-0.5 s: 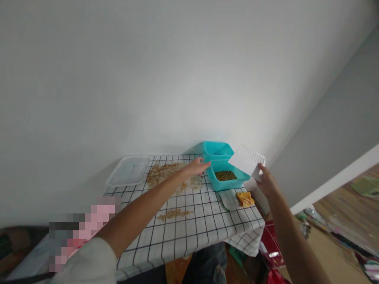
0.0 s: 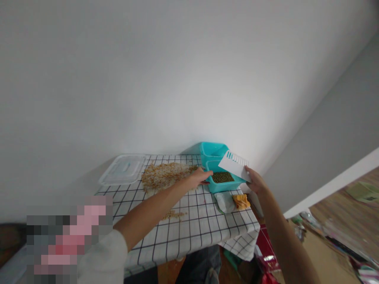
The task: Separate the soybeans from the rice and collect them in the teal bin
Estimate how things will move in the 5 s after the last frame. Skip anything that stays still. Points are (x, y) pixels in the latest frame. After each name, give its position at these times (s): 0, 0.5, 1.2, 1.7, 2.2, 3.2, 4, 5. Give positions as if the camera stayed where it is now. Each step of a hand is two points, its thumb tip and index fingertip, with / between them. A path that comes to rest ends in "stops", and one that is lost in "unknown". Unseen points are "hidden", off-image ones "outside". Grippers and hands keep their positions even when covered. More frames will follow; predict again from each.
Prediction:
white slotted plastic scraper: (235, 165) (239, 165) (229, 201) (221, 240) outside (194, 282) outside (206, 267)
teal bin with soybeans: (224, 177) (221, 177) (196, 228) (175, 279) outside outside outside outside
left hand: (215, 170)/(214, 170) (203, 167)/(202, 167) (172, 202)/(172, 201) (156, 237)/(156, 231) (138, 275)/(138, 276) outside/(144, 268) unknown
right hand: (246, 163)/(243, 162) (248, 168)/(242, 168) (233, 194)/(224, 193) (223, 229)/(215, 227) (234, 260)/(224, 259) (215, 273)/(209, 258) (219, 280)/(211, 267) (222, 260)/(218, 249)

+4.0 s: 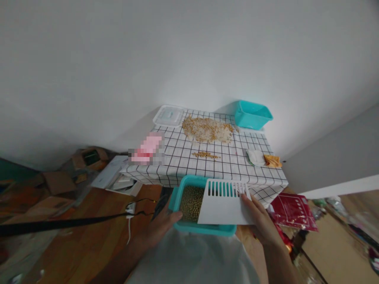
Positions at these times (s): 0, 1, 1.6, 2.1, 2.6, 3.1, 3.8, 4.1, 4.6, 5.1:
white slotted plastic scraper: (226, 202) (232, 190) (240, 149) (224, 139) (237, 150) (233, 151) (228, 160) (221, 167) (229, 152) (217, 139)
teal bin with soybeans: (204, 206) (201, 201) (201, 198) stops
right hand: (244, 196)/(237, 190) (248, 188)/(243, 183) (251, 155)/(251, 149) (236, 142)/(235, 139) (248, 151)/(248, 150) (244, 153)/(243, 151) (241, 163)/(239, 160) (236, 170)/(234, 168) (240, 154)/(238, 151) (228, 140)/(227, 139)

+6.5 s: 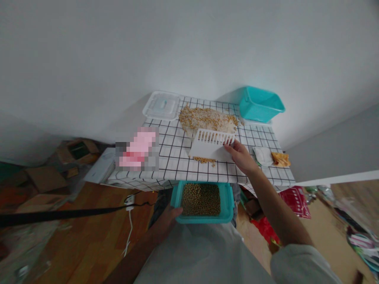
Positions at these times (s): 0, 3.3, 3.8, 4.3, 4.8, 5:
white slotted plastic scraper: (212, 145) (285, 127) (282, 134) (278, 142) (273, 154) (268, 157)
teal bin with soybeans: (203, 202) (269, 129) (273, 127) stops
left hand: (184, 206)/(190, 197) (267, 120)/(262, 122) (252, 121)/(249, 126) (207, 148)/(211, 153) (195, 159)/(195, 164) (195, 160)/(197, 167)
right hand: (225, 145)/(223, 143) (301, 124)/(297, 125) unknown

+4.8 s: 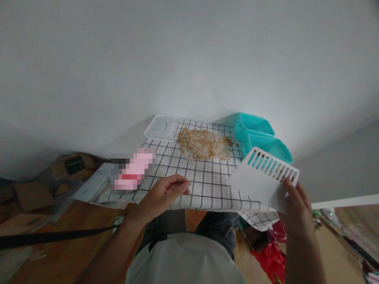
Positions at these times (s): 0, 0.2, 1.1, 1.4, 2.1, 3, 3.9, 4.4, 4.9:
white slotted plastic scraper: (264, 179) (260, 182) (237, 171) (230, 169) (253, 173) (245, 166) (237, 154) (238, 163) (239, 171)
left hand: (189, 184)/(190, 188) (190, 184)/(192, 191) (144, 168)/(148, 173) (153, 167)/(156, 173) (181, 162)/(181, 165) (198, 168)/(198, 169) (194, 172)/(194, 173) (194, 173)/(194, 174) (196, 176)/(196, 176)
right hand: (284, 179)/(281, 171) (280, 181)/(277, 173) (243, 172)/(247, 165) (236, 168)/(239, 163) (248, 179)/(256, 176) (243, 171)/(244, 166) (237, 159)/(237, 153) (238, 168)/(238, 162) (239, 175)/(240, 169)

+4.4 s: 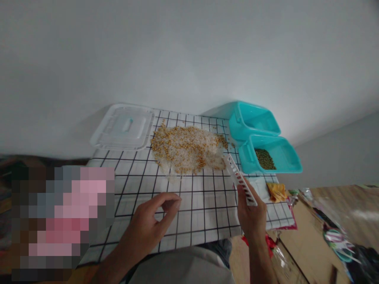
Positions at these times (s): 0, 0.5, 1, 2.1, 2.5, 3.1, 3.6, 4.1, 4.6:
white slotted plastic scraper: (239, 179) (241, 191) (242, 198) (246, 194) (243, 199) (241, 200) (236, 202) (231, 199) (227, 187)
left hand: (179, 205)/(179, 203) (182, 211)/(182, 208) (188, 214)/(188, 213) (200, 217)/(204, 213) (201, 219)/(205, 215) (202, 222)/(206, 218) (200, 224)/(206, 219) stops
right hand: (239, 189)/(239, 176) (241, 200)/(242, 187) (243, 209)/(242, 197) (248, 202)/(247, 190) (243, 210)/(242, 197) (242, 211)/(241, 198) (237, 214)/(235, 200) (232, 211)/(231, 197) (229, 198)/(227, 187)

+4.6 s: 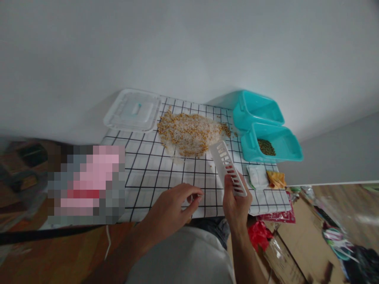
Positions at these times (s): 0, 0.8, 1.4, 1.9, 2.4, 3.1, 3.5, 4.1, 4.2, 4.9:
white slotted plastic scraper: (227, 167) (225, 152) (226, 153) (226, 157) (226, 157) (224, 154) (223, 157) (221, 162) (221, 163) (227, 151)
right hand: (228, 177)/(227, 168) (231, 158)/(228, 153) (232, 161)/(228, 155) (231, 165)/(228, 157) (231, 165)/(228, 159) (229, 163)/(227, 157) (229, 165)/(225, 159) (227, 171)/(224, 164) (227, 171)/(224, 164) (233, 156)/(231, 151)

